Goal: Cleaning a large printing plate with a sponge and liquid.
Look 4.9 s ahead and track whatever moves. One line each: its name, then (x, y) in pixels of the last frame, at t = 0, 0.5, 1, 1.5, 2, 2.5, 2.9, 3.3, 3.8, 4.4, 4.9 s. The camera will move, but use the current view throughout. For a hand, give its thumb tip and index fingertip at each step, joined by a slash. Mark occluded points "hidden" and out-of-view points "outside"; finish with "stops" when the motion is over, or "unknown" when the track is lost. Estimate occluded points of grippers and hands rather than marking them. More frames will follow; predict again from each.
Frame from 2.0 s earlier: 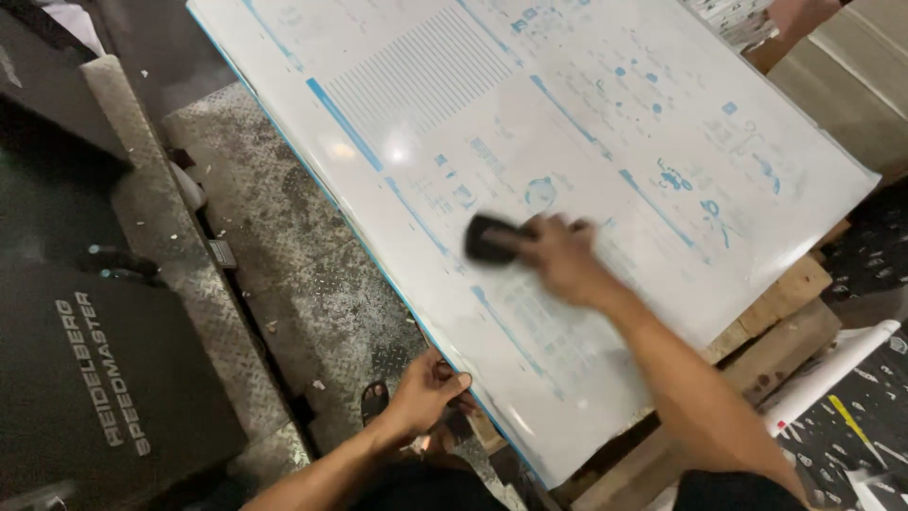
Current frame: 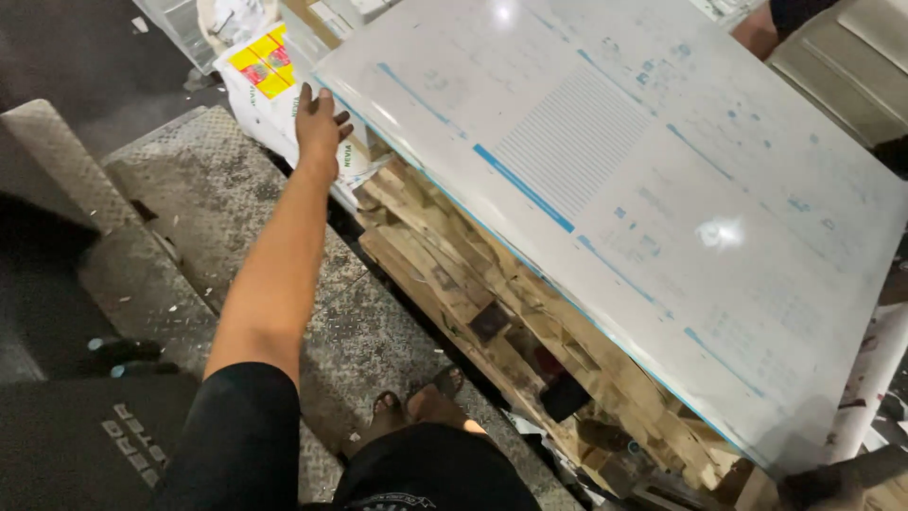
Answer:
black sponge: hidden hidden hidden (718, 367) (403, 85) (556, 156) (743, 358) (481, 92) (535, 97) (756, 234) (375, 35)
left hand: (324, 95)/(306, 88) (329, 76)/(313, 51) (326, 85)/(321, 65) (340, 98)/(346, 77) (339, 75)/(347, 54) (336, 78)/(345, 54) (329, 88)/(343, 65) (334, 89)/(345, 65) (327, 74)/(335, 62) (321, 97)/(325, 86) (323, 93)/(330, 83)

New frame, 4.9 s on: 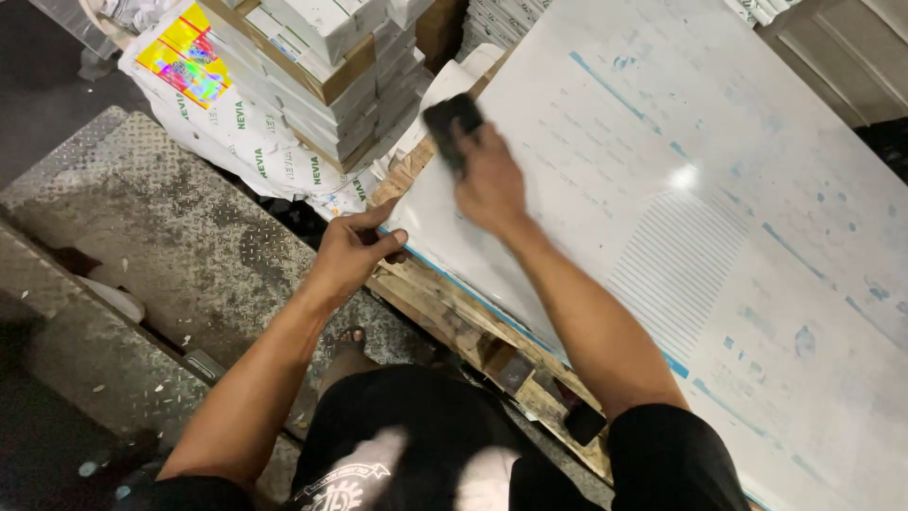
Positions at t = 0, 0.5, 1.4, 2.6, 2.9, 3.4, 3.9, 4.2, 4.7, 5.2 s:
black sponge: (453, 126) (767, 312) outside outside (739, 106) (689, 35) outside (698, 24) (845, 67) (889, 153)
left hand: (404, 237)/(397, 203) (387, 235)/(389, 194) (458, 118)/(453, 133) (476, 125)/(471, 123) (483, 116)/(475, 111) (490, 125)/(481, 117) (507, 132)/(487, 123) (501, 134)/(478, 126) (492, 128)/(482, 120) (510, 128)/(490, 120)
right hand: (470, 175)/(461, 123) (755, 325)/(758, 319) (897, 400)/outside (891, 327)/outside (714, 125)/(718, 124) (693, 53)/(704, 40) (878, 233)/outside (677, 51)/(685, 48) (819, 103)/(854, 92) (831, 144)/(860, 148)

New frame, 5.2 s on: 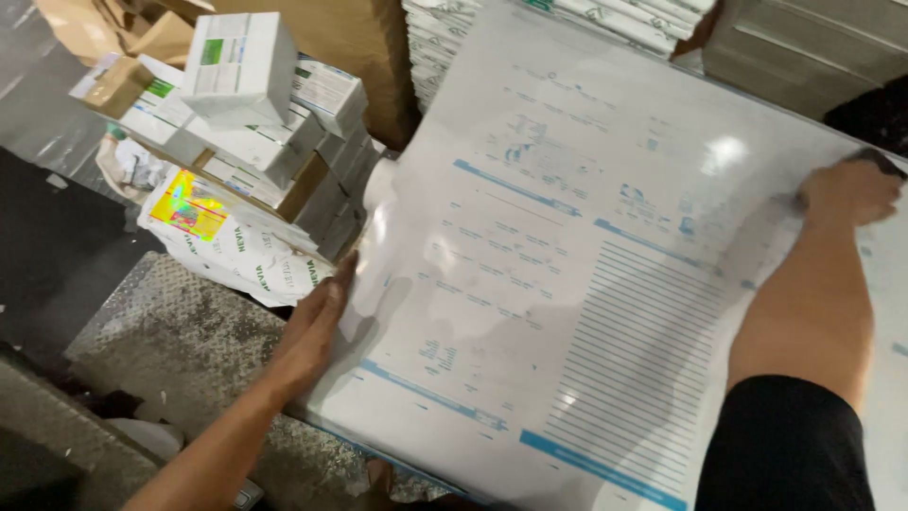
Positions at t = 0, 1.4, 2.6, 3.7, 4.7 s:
black sponge: (872, 165) hidden (847, 319) outside (594, 216)
left hand: (336, 281)/(349, 253) (325, 377)/(326, 338) (315, 231)/(327, 221) (417, 108)/(433, 132) (396, 138)/(415, 143)
right hand: (801, 164)/(836, 163) (906, 342)/outside (849, 323)/(846, 315) outside (591, 232)/(607, 239)

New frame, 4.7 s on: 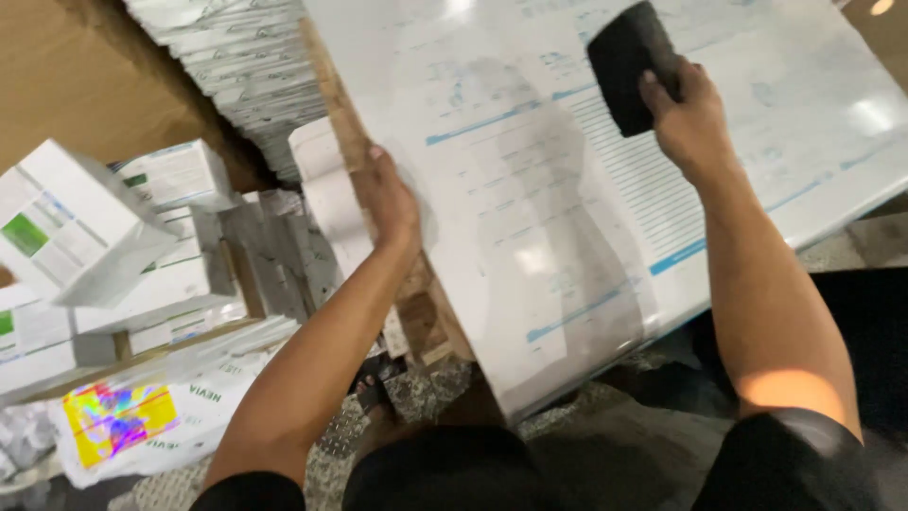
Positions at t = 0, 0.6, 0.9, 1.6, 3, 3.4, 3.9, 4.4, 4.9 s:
black sponge: (633, 65) (669, 89) (698, 39) outside outside outside outside (497, 21) outside
left hand: (380, 147)/(377, 143) (359, 92)/(371, 91) (348, 64)/(363, 70) (349, 61)/(355, 73) (353, 64)/(363, 74) (345, 54)/(362, 65) (357, 66)/(365, 75) (365, 60)/(378, 66) (366, 86)/(374, 97)
right hand: (648, 77)/(653, 76) (680, 91)/(680, 87) (708, 42)/(710, 39) outside outside outside outside (494, 60)/(501, 42) outside

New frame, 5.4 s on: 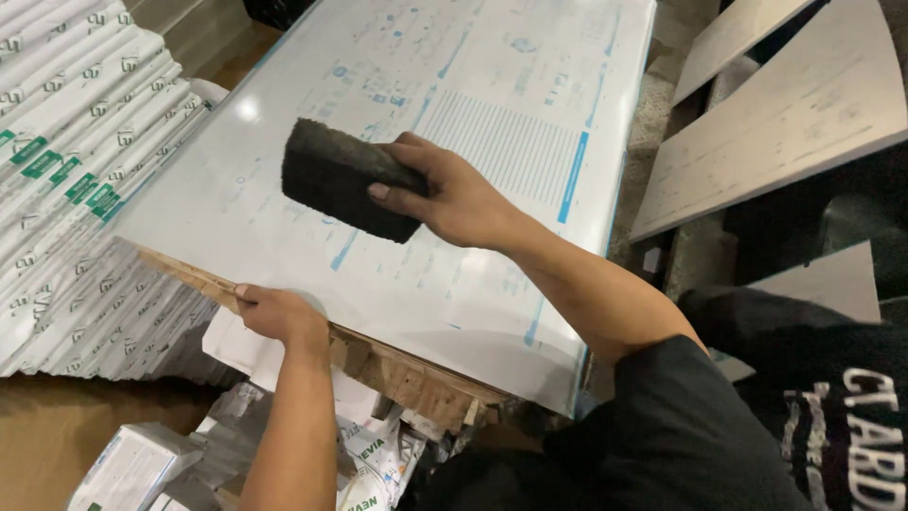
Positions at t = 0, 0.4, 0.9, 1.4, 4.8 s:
black sponge: (349, 179) (519, 114) (633, 155) (675, 158) (476, 30)
left hand: (237, 289)/(247, 281) (230, 289)/(241, 282) (226, 290)/(246, 283) (244, 269)/(259, 253) unknown
right hand: (374, 192)/(363, 168) (539, 117)/(527, 110) (651, 169)/(656, 165) (686, 172)/(693, 166) (494, 53)/(478, 38)

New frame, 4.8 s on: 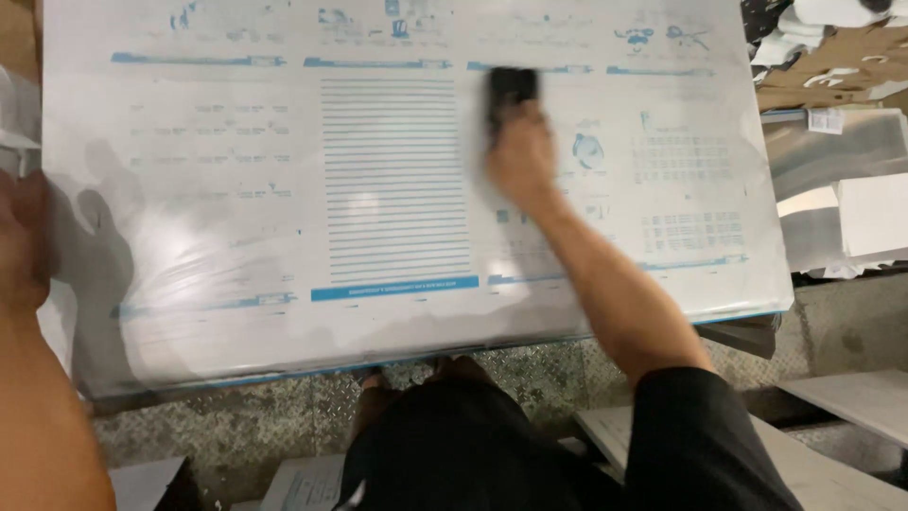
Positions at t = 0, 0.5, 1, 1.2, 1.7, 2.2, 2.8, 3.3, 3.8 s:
black sponge: (511, 95) (443, 56) (537, 32) (371, 68) outside outside outside outside outside
right hand: (502, 137)/(509, 106) (470, 64)/(473, 61) (528, 75)/(536, 68) (407, 93)/(405, 73) (644, 6)/(665, 5) outside outside outside outside

